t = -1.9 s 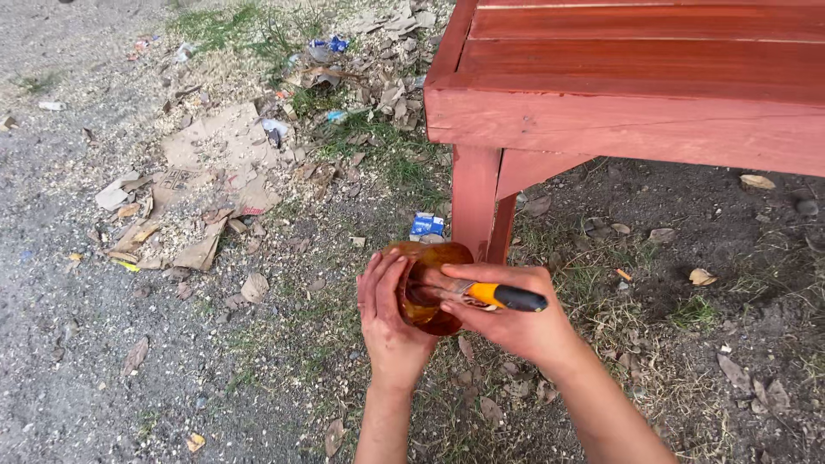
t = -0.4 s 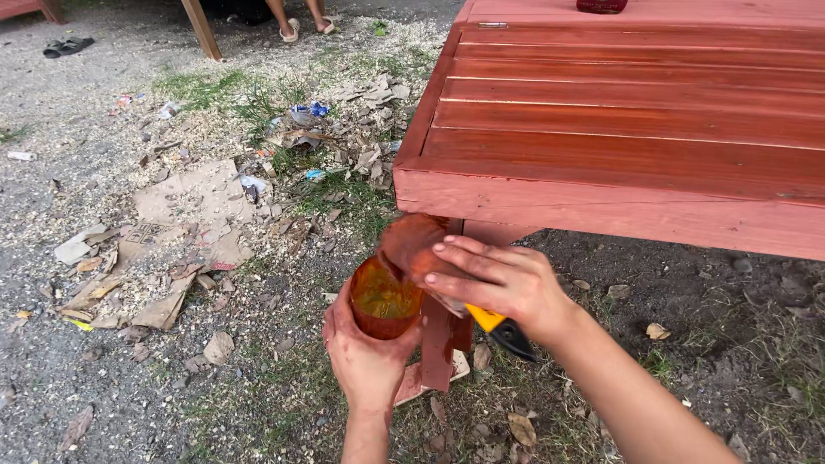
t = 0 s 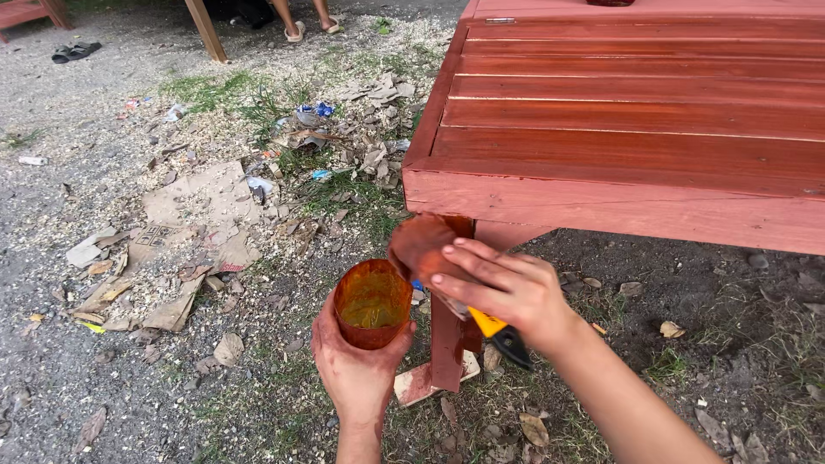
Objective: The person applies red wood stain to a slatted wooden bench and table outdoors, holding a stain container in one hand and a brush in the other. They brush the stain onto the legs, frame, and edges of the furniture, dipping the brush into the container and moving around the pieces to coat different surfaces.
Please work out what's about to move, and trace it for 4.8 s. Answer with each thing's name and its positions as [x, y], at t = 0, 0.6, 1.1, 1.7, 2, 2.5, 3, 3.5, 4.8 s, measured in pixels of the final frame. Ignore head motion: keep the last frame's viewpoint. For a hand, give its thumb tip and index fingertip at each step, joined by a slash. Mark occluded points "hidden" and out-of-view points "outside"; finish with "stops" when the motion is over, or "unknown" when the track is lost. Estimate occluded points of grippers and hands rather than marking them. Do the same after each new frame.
amber plastic stain cup: [373, 305] [373, 314] [365, 331] [363, 326] [378, 336] [368, 345] stops
paintbrush with yellow and black handle: [464, 294] [483, 342] [478, 312] [495, 353] [518, 327] [482, 364] [450, 392] [453, 409] [469, 405]
left hand: [412, 325]/[340, 288] [406, 335]/[346, 293] [399, 352]/[340, 312] [398, 349]/[336, 308] [407, 363]/[353, 316] [399, 366]/[347, 322] stops
right hand: [475, 294]/[453, 280] [486, 339]/[463, 322] [476, 310]/[457, 304] [487, 342]/[471, 328] [510, 325]/[492, 318] [482, 365]/[461, 351] [457, 378]/[434, 371] [460, 405]/[440, 389] [472, 400]/[454, 382]

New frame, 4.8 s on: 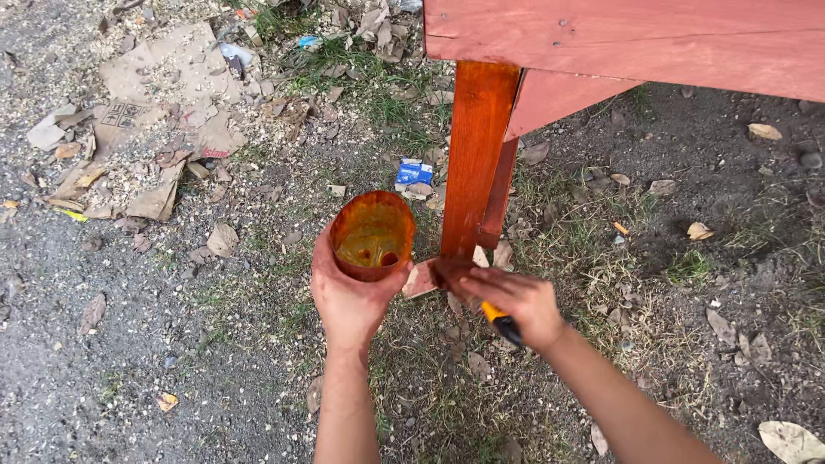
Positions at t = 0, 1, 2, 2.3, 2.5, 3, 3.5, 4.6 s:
amber plastic stain cup: [373, 237] [383, 236] [381, 234] [389, 231] [380, 233] [364, 225] [372, 225] [384, 228]
paintbrush with yellow and black handle: [480, 300] [496, 275] [486, 278] [467, 285] [487, 245] [453, 261] [483, 101] [460, 328]
right hand: [482, 296]/[464, 278] [485, 276]/[486, 252] [491, 290]/[478, 262] [473, 291]/[459, 263] [475, 247]/[474, 222] [453, 263]/[443, 237] [490, 118]/[476, 75] [466, 329]/[447, 315]

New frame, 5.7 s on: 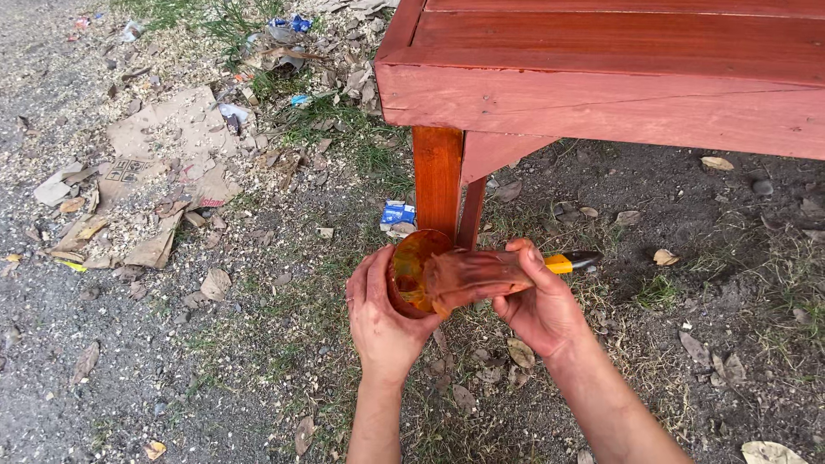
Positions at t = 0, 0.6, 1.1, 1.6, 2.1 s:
amber plastic stain cup: [418, 275] [416, 278] [408, 278] [396, 276] [392, 273]
paintbrush with yellow and black handle: [513, 271] [511, 267] [499, 277] [458, 293] [426, 305]
left hand: [444, 305]/[389, 247] [443, 312]/[388, 245] [439, 302]/[382, 246] [403, 289]/[387, 255] [405, 286]/[389, 265]
right hand: [521, 255]/[511, 242] [494, 265]/[512, 270] [473, 283]/[478, 248] [430, 303]/[432, 260] [409, 313]/[411, 279]

